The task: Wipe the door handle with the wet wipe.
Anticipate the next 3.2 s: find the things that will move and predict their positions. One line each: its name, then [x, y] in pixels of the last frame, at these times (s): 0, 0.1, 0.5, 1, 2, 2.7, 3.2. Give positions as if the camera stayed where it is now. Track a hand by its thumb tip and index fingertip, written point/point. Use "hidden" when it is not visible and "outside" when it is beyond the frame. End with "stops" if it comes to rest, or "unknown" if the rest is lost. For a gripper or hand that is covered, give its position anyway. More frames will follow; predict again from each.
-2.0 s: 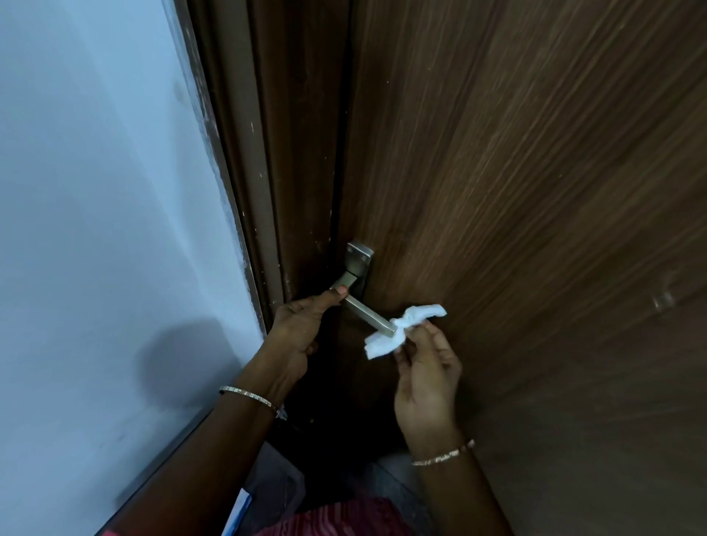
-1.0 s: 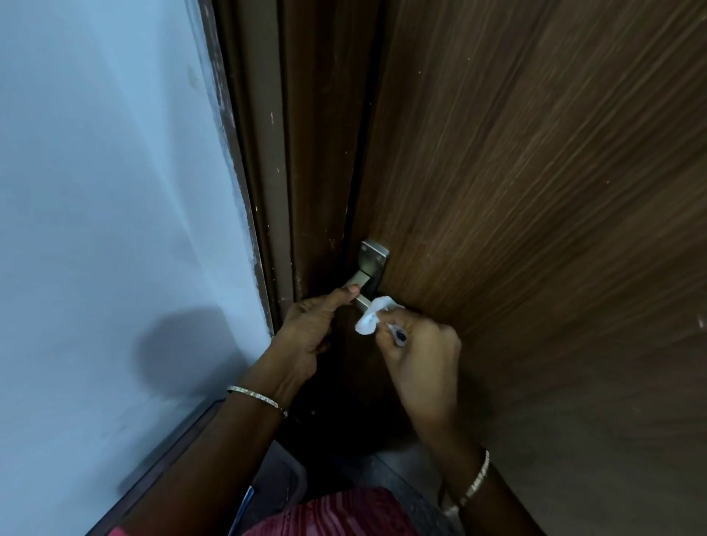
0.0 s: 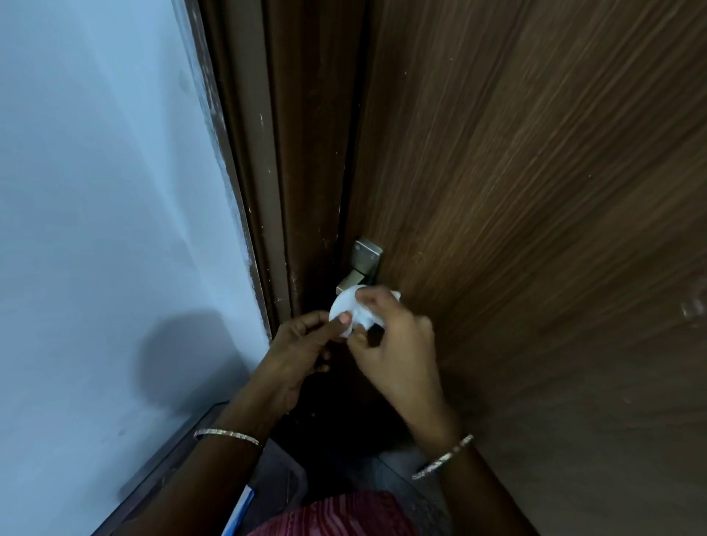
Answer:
white wet wipe: [356, 306] [354, 309] [351, 307] [364, 292] stops
left hand: [350, 313]/[353, 326] [341, 317]/[341, 328] [327, 321]/[330, 326] [354, 280]/[364, 295] [349, 267]/[352, 285] [352, 268]/[346, 270] [353, 272]/[350, 284]
right hand: [356, 326]/[352, 295] [385, 316]/[382, 287] [396, 316]/[387, 306] [390, 323]/[388, 313] [385, 329]/[384, 322] [391, 325]/[386, 326] [390, 325]/[386, 327]

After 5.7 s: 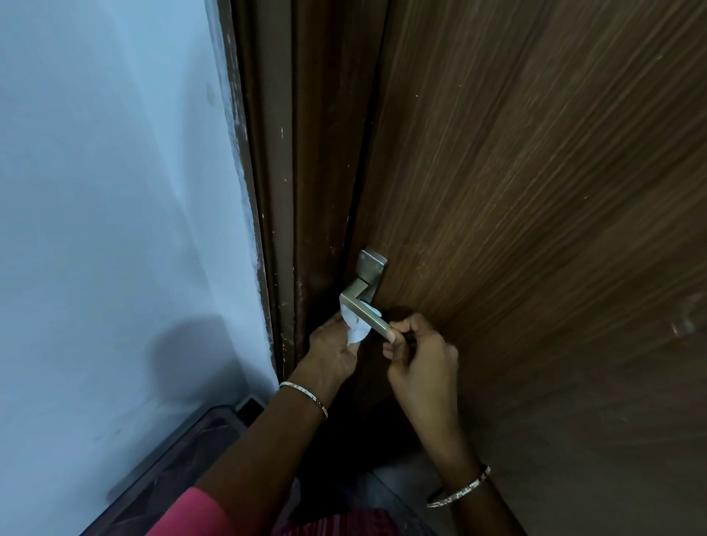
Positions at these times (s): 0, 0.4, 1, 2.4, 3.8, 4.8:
white wet wipe: hidden [358, 323] [356, 303] [357, 274] [369, 325] [384, 295]
right hand: [391, 338]/[387, 330] [393, 337]/[388, 331] [391, 337]/[385, 330] [394, 335]/[389, 335] [394, 336]/[388, 334] [399, 315]/[381, 306]

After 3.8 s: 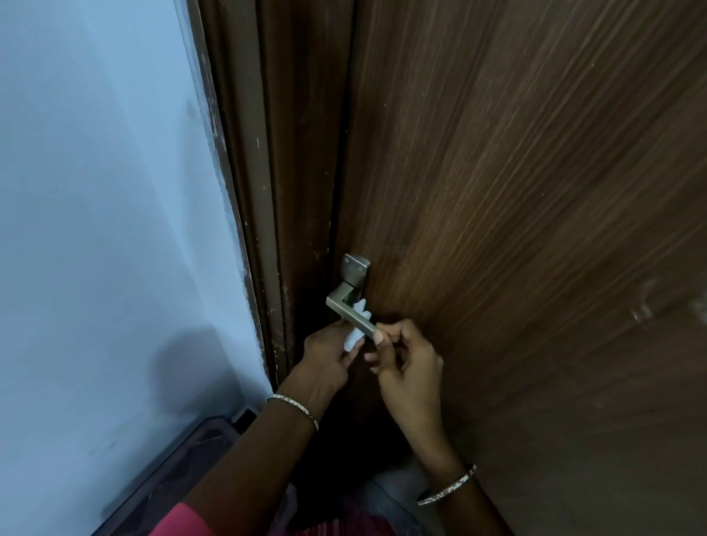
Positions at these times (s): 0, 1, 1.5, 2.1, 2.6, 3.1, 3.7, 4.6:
white wet wipe: [357, 327] [367, 296] [366, 269] [359, 293] [375, 296] [329, 300] [371, 331] [359, 330]
left hand: [361, 323]/[363, 312] [357, 329]/[365, 314] [351, 306]/[359, 306] [350, 303]/[355, 313] [350, 304]/[353, 317] [310, 321]/[328, 318] [315, 323]/[324, 309] [321, 319]/[335, 289]
right hand: [380, 336]/[374, 334] [382, 315]/[366, 307] [368, 281]/[363, 271] [377, 287]/[354, 293] [389, 288]/[378, 307] [335, 293]/[330, 273] [387, 347]/[366, 329] [358, 337]/[347, 315]

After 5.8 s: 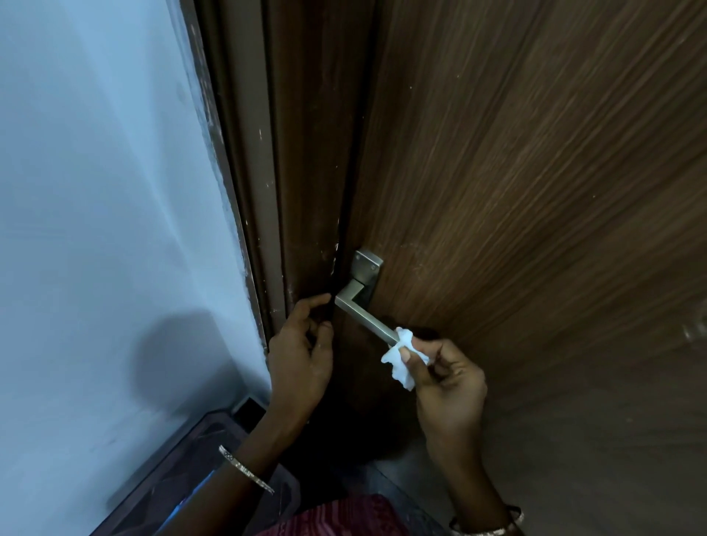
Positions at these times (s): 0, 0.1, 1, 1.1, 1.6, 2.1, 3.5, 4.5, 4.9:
white wet wipe: [402, 357] [401, 357] [381, 343] [393, 326] [355, 264] [351, 268] [370, 319] [356, 298] [355, 245]
left hand: [325, 321]/[331, 294] [324, 319]/[327, 296] [320, 321]/[318, 306] [343, 323]/[343, 293] [345, 270]/[342, 252] [340, 273]/[348, 271] [333, 304]/[374, 319] [344, 303]/[351, 284] [348, 312]/[348, 284]
right hand: [405, 351]/[407, 346] [404, 351]/[407, 348] [395, 348]/[395, 333] [404, 330]/[404, 312] [402, 320]/[392, 302] [394, 349]/[389, 320] [376, 312]/[364, 302] [369, 304]/[359, 296] [365, 284]/[365, 247]

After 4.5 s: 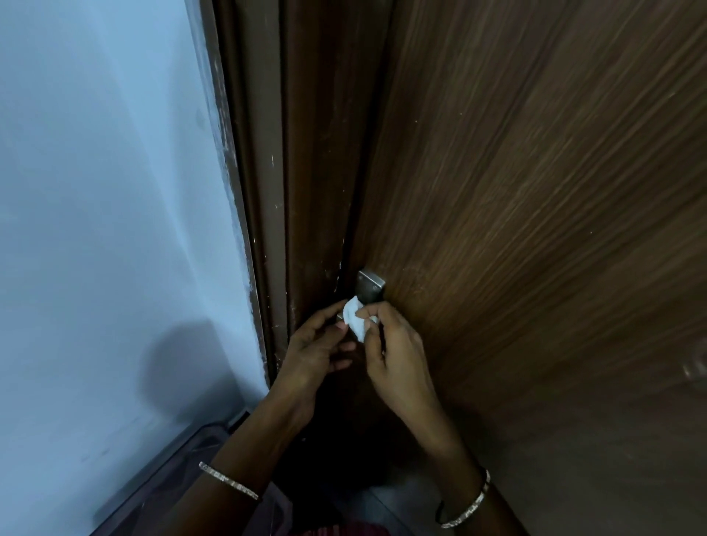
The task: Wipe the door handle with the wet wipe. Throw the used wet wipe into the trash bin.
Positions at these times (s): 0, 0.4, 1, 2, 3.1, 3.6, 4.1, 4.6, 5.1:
white wet wipe: [357, 317] [358, 265] [379, 315] [354, 325] [400, 372] [392, 407] outside outside outside
left hand: [345, 322]/[353, 302] [348, 330]/[350, 303] [348, 347]/[344, 309] [347, 324]/[347, 316] [400, 388]/[417, 379] [388, 420]/[390, 411] outside outside outside
right hand: [370, 324]/[360, 315] [367, 303]/[368, 268] [394, 335]/[387, 313] [381, 343]/[385, 310] [400, 362]/[395, 351] [397, 419]/[402, 395] outside outside outside

